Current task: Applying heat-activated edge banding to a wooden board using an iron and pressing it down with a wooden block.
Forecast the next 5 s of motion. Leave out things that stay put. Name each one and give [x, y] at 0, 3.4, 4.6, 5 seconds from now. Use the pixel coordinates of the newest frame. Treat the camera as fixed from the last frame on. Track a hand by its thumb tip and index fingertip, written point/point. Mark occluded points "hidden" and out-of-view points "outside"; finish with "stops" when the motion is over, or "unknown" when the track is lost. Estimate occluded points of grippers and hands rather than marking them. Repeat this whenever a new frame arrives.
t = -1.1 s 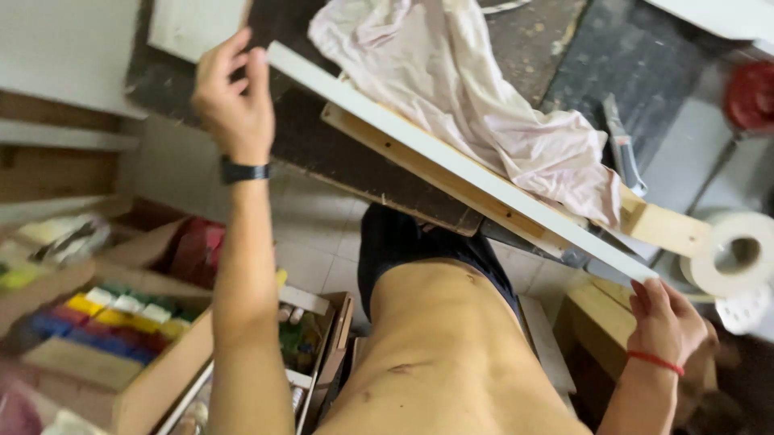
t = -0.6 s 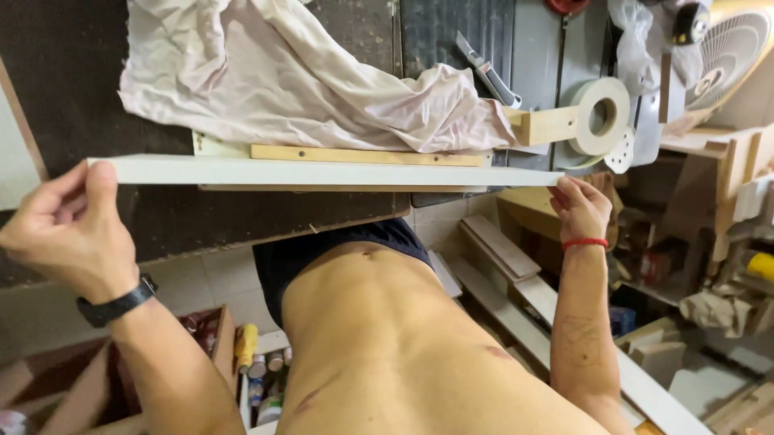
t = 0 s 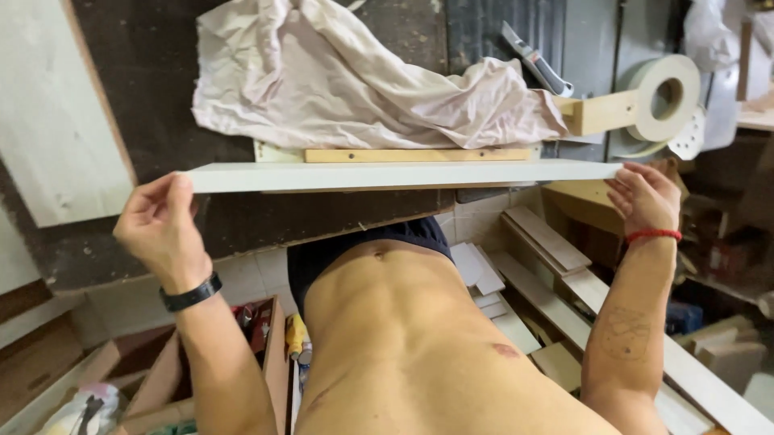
pale pink cloth: [363, 91] outside [444, 143] [440, 141]
right hand: [626, 171]/[629, 165] outside [559, 199]/[565, 177] [565, 195]/[568, 171]

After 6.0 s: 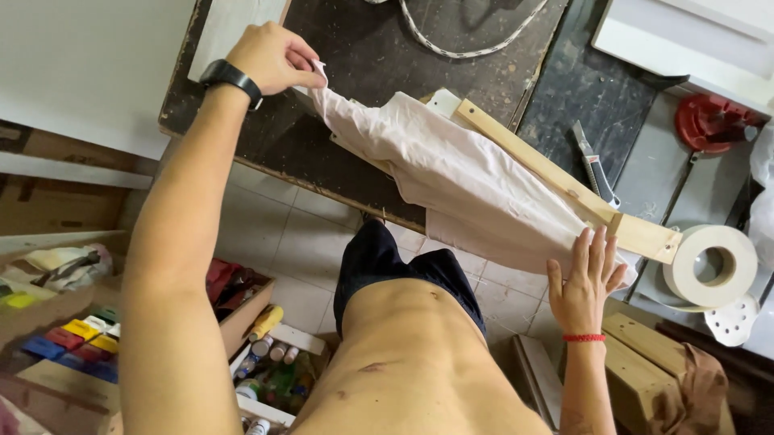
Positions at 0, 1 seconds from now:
pale pink cloth: [466, 181] [442, 172]
left hand: [328, 84]/[317, 64] [264, 75]/[274, 81]
right hand: [553, 261]/[586, 230] [588, 256]/[601, 234]

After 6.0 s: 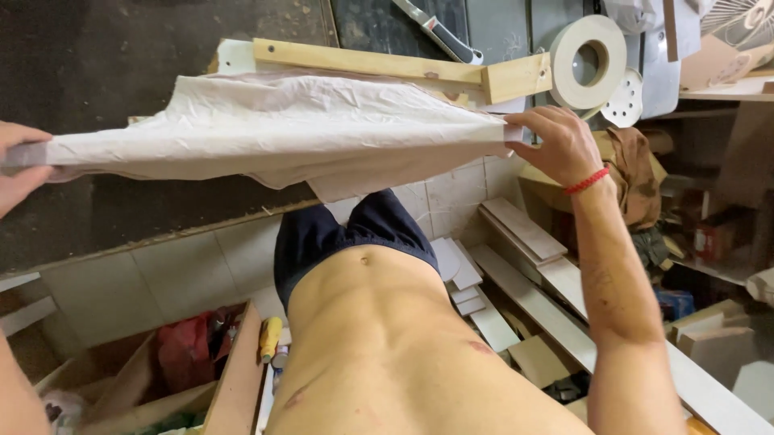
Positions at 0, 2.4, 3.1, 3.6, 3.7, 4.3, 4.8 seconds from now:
pale pink cloth: [302, 130] [298, 126] [235, 129] [231, 109] [229, 109] [229, 100] [259, 118]
right hand: [509, 141]/[509, 123] [521, 133]/[529, 121] [505, 120]/[514, 107] [306, 150]/[285, 128] [306, 149]/[287, 128] [337, 138]/[347, 103] [507, 139]/[519, 131]

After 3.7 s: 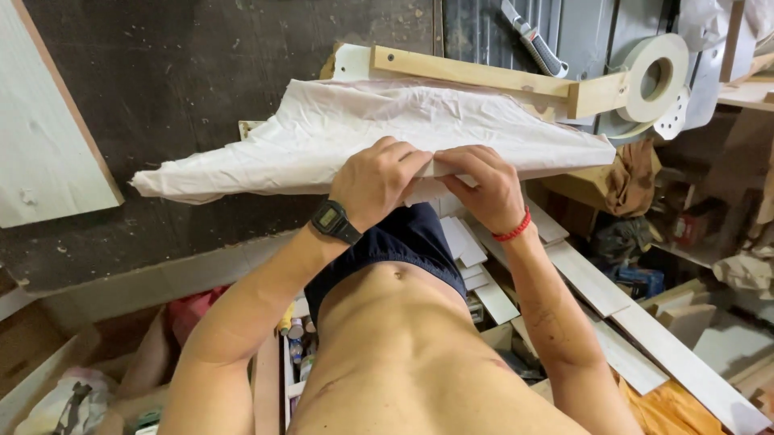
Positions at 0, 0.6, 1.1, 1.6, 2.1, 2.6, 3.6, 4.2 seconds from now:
pale pink cloth: [375, 130] [379, 130] [405, 145] [400, 153] [418, 152] [437, 137] stops
blue clothes iron: hidden outside outside outside outside outside [151, 123] [194, 168]
left hand: [419, 175]/[421, 163] [426, 190]/[427, 152] [160, 170]/[165, 164] [164, 189]/[154, 173] [170, 178]/[143, 169] outside [171, 154]/[140, 130] [231, 204]/[210, 168]
right hand: [443, 172]/[434, 153] [486, 168]/[503, 135] [606, 162]/[620, 156] [602, 163]/[617, 152] [608, 159]/[621, 146] [548, 207]/[549, 202] [445, 255]/[443, 249] [431, 249]/[432, 240]

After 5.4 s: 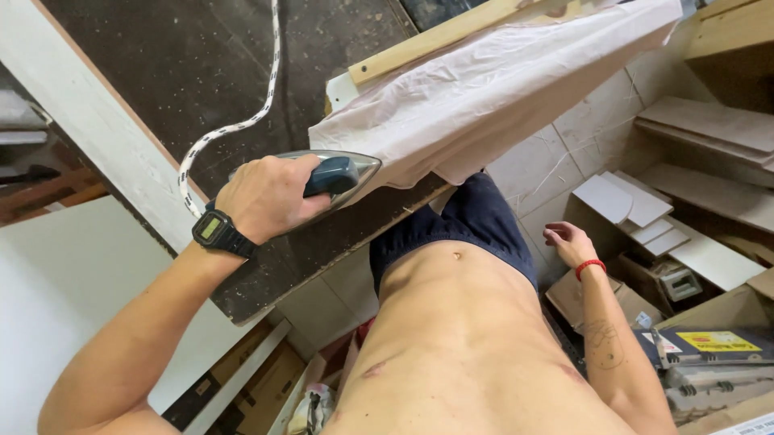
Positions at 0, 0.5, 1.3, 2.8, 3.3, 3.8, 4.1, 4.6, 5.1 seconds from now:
blue clothes iron: [308, 185] [385, 159] [512, 104] outside outside outside [676, 0] [587, 36] [393, 133]
left hand: [334, 198]/[309, 181] [372, 182]/[348, 158] [453, 132]/[431, 108] outside outside [659, 16]/outside [626, 48]/[613, 4] [537, 98]/[505, 79] [417, 158]/[395, 137]
right hand: [544, 231]/[545, 225] [552, 230]/[552, 225] [559, 222]/[557, 218] [578, 193]/[570, 193] [583, 180]/[576, 181] [583, 174]/[575, 176] [570, 181]/[565, 181] [556, 182]/[554, 179] [546, 175]/[546, 171]

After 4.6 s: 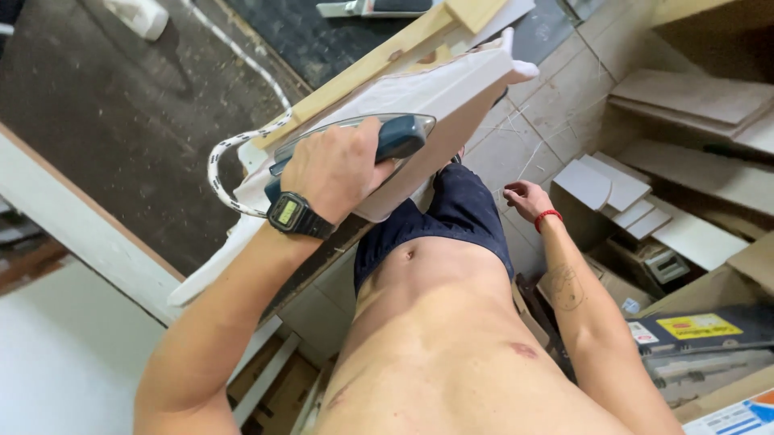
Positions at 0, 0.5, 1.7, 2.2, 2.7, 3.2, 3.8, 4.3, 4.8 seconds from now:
blue clothes iron: [357, 151] [269, 216] [169, 297] [172, 298] [193, 286] [224, 262] [293, 210] [355, 173] [406, 126]
left hand: [395, 162]/[363, 149] [307, 224]/[283, 207] [197, 306]/[169, 302] [206, 312]/[183, 296] [226, 299]/[204, 284] [259, 277]/[233, 261] [328, 225]/[299, 212] [394, 185]/[361, 173] [431, 129]/[402, 111]
right hand: [501, 193]/[502, 188] [489, 187]/[493, 181] [480, 197]/[480, 195] [478, 196]/[481, 189] [480, 200]/[483, 193] [491, 202]/[493, 195] [500, 201]/[502, 195] [507, 194]/[507, 188] [524, 193]/[521, 192]

